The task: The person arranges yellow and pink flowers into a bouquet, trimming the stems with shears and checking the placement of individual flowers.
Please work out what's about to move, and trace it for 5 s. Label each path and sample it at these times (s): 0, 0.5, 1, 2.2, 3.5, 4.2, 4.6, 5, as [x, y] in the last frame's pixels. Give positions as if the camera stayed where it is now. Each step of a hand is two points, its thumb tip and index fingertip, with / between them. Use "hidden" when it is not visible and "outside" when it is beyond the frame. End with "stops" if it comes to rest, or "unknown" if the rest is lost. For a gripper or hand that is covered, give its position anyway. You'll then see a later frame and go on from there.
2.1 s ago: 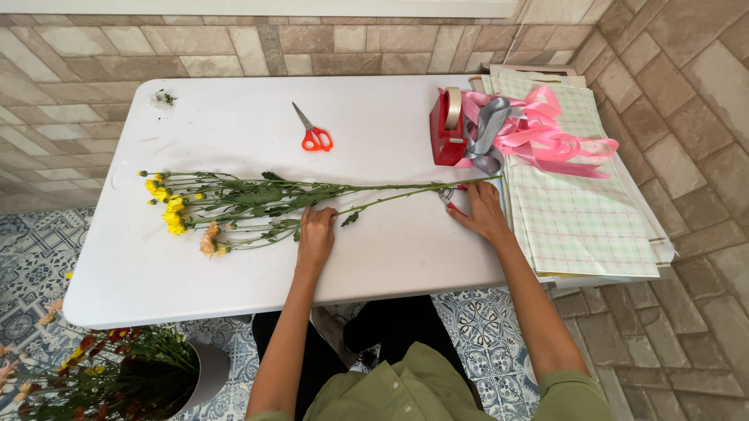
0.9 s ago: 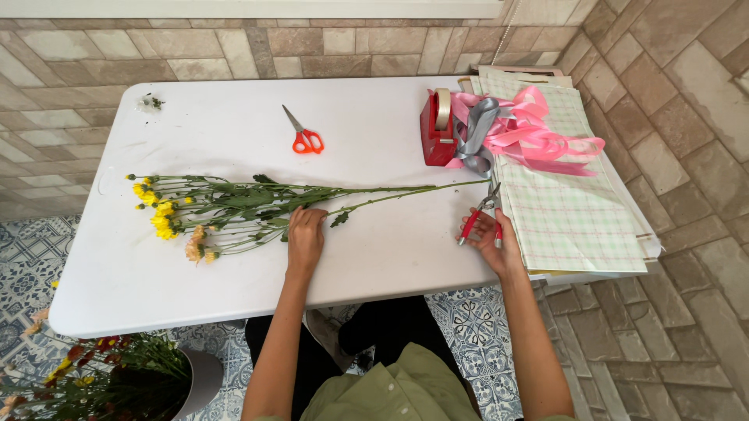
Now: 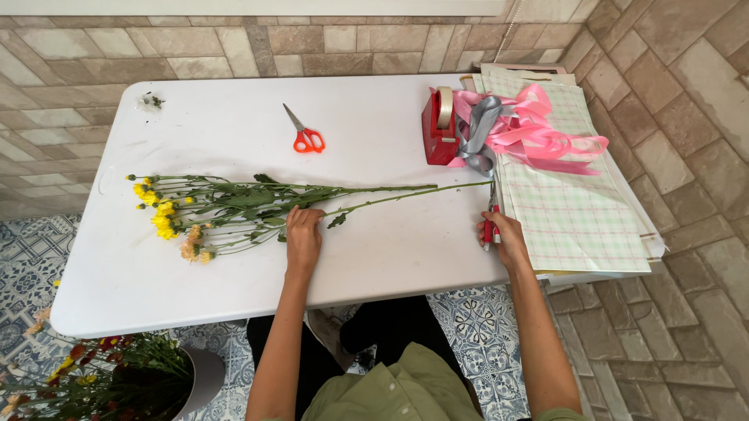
red-handled pruning shears: [491, 216] [491, 217] [486, 220] [447, 229] [448, 225] [456, 226] stops
peach-pink flower stem: [324, 214] [324, 215] [323, 215] [321, 218] [315, 173] [320, 190] stops
left hand: [319, 216]/[323, 216] [318, 216]/[323, 216] [318, 216]/[322, 216] [319, 217]/[321, 217] [316, 178]/[321, 175] [317, 193]/[318, 189] [302, 191]/[299, 184] [256, 212]/[254, 214]
right hand: [483, 212]/[480, 215] [481, 213]/[479, 216] [477, 215]/[477, 222] [435, 243]/[458, 218] [435, 241]/[461, 218] [397, 201]/[399, 183] [357, 182]/[352, 178] [366, 187]/[361, 188]

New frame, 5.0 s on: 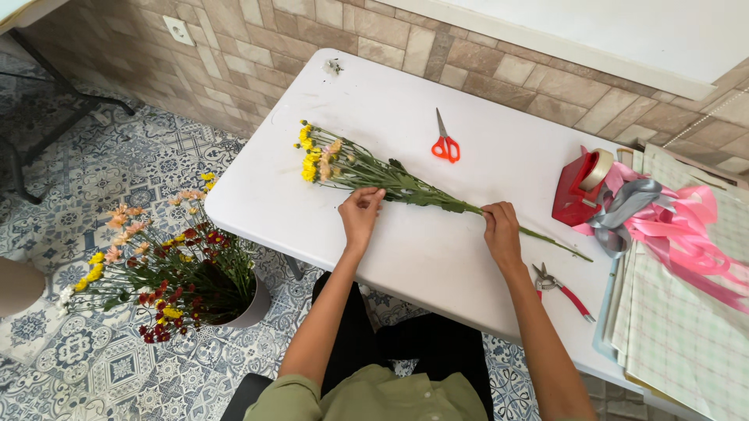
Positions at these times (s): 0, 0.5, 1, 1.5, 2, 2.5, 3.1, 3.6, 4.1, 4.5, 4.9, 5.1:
peach-pink flower stem: [439, 196] [455, 213] [466, 230] [475, 244] [451, 200] [423, 188] [423, 191] [363, 156] stops
left hand: [383, 190]/[379, 192] [405, 198]/[385, 165] [439, 235]/[441, 222] [446, 256]/[455, 255] [392, 174]/[381, 164] [361, 161]/[347, 164] [344, 175]/[347, 179] [325, 230]/[325, 227] [293, 253]/[293, 253] [243, 287]/[246, 282] [217, 291]/[216, 285] [199, 285]/[181, 283]
right hand: [486, 212]/[482, 211] [508, 235]/[506, 233] [516, 238]/[513, 236] [525, 235]/[523, 233] [506, 220]/[502, 217] [459, 200]/[454, 197] [454, 203]/[450, 198] [372, 220]/[369, 218] [302, 230]/[299, 229] [299, 226]/[297, 226] [292, 220]/[288, 218] [281, 216]/[276, 215]

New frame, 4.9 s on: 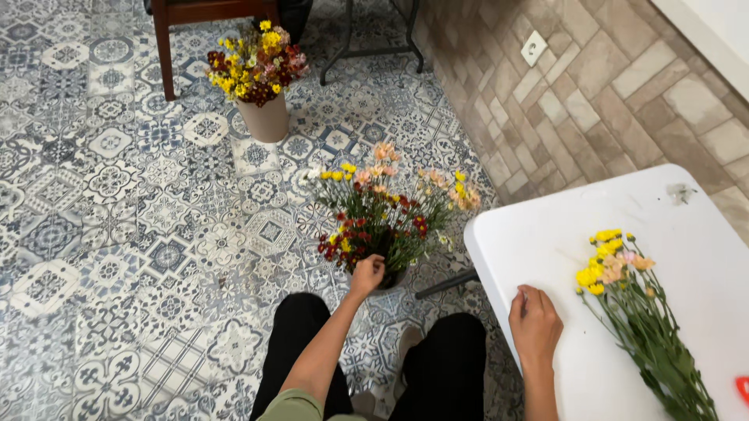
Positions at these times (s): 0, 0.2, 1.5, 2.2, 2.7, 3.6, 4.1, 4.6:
dark red flower stem: hidden hidden [362, 248] [372, 245] [380, 242] [388, 249] [401, 244] [394, 237]
left hand: [386, 265]/[388, 259] [376, 244]/[365, 230] [362, 250]/[365, 251] [380, 249]/[386, 240] [385, 247]/[394, 236] [362, 239]/[363, 257] [388, 222]/[381, 214] [392, 218]/[379, 214]
right hand: [523, 296]/[521, 290] [515, 282]/[512, 275] [382, 255]/[380, 242] [379, 252]/[383, 236] [382, 253]/[387, 258] [381, 250]/[386, 248] [386, 245]/[394, 231] [390, 235]/[390, 223]

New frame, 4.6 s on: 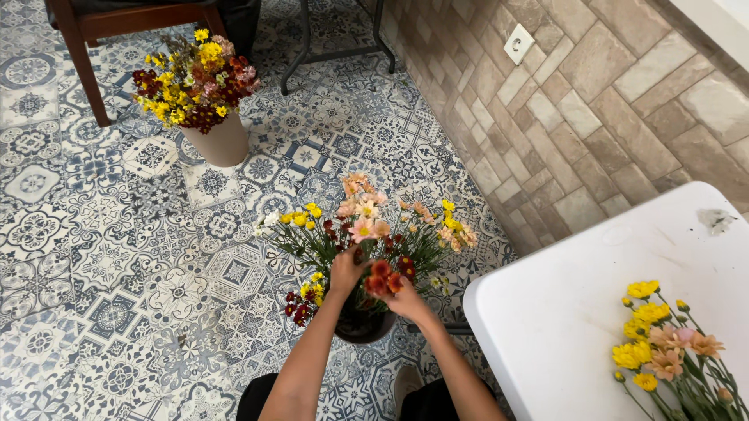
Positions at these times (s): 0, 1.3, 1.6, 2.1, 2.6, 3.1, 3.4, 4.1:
dark red flower stem: [383, 289] [383, 277] [393, 271] [441, 332] outside outside outside outside
left hand: [379, 262]/[363, 257] [355, 265]/[359, 262] [391, 279]/[392, 263] [465, 357]/[445, 360] outside outside outside outside
right hand: [378, 287]/[377, 273] [380, 280]/[383, 285] [388, 274]/[387, 268] [436, 342]/[439, 325] outside/[574, 402] outside outside outside

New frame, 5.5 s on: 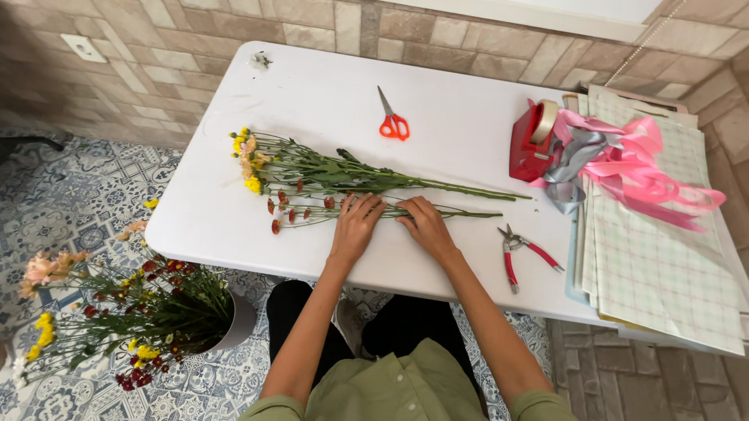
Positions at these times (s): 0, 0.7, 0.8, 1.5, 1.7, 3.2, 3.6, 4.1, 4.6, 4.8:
left hand: [379, 213]/[386, 204] [387, 228]/[385, 213] [386, 230]/[384, 217] [362, 232]/[362, 236] [372, 224]/[347, 221] [358, 211]/[341, 198] [357, 207]/[343, 189] [364, 212]/[362, 205] [359, 208]/[348, 189] [359, 207]/[346, 192]
right hand: [398, 217]/[396, 204] [433, 225]/[431, 215] [433, 226]/[432, 217] [394, 223]/[390, 209] [393, 229]/[395, 212] [410, 214]/[407, 195] [407, 207]/[403, 201] [353, 196]/[346, 188] [358, 175]/[353, 175] [358, 175]/[354, 171]

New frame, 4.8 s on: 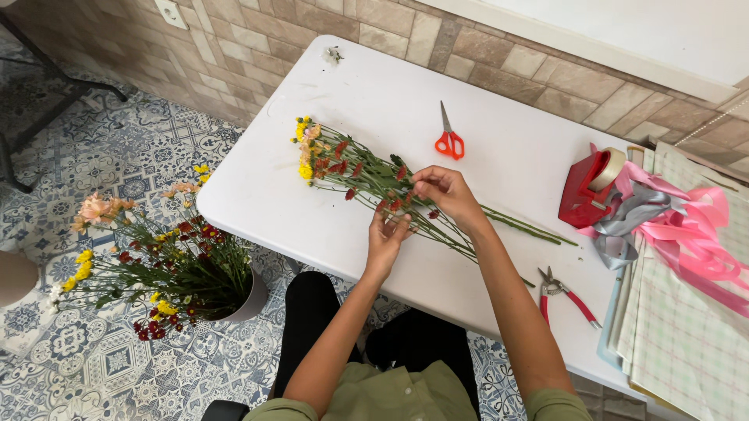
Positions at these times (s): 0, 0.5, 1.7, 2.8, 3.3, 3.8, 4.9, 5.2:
left hand: [409, 216]/[399, 198] [409, 212]/[400, 204] [413, 209]/[398, 191] [412, 206]/[402, 194] [410, 204]/[399, 194] [411, 204]/[400, 194] [406, 192]/[406, 207] [406, 202]/[405, 207]
right hand: [416, 184]/[412, 180] [413, 227]/[418, 212] [425, 202]/[424, 200] [423, 209]/[425, 206] [428, 210]/[429, 209] [436, 198]/[436, 200] [413, 185]/[408, 175] [392, 177]/[391, 173]

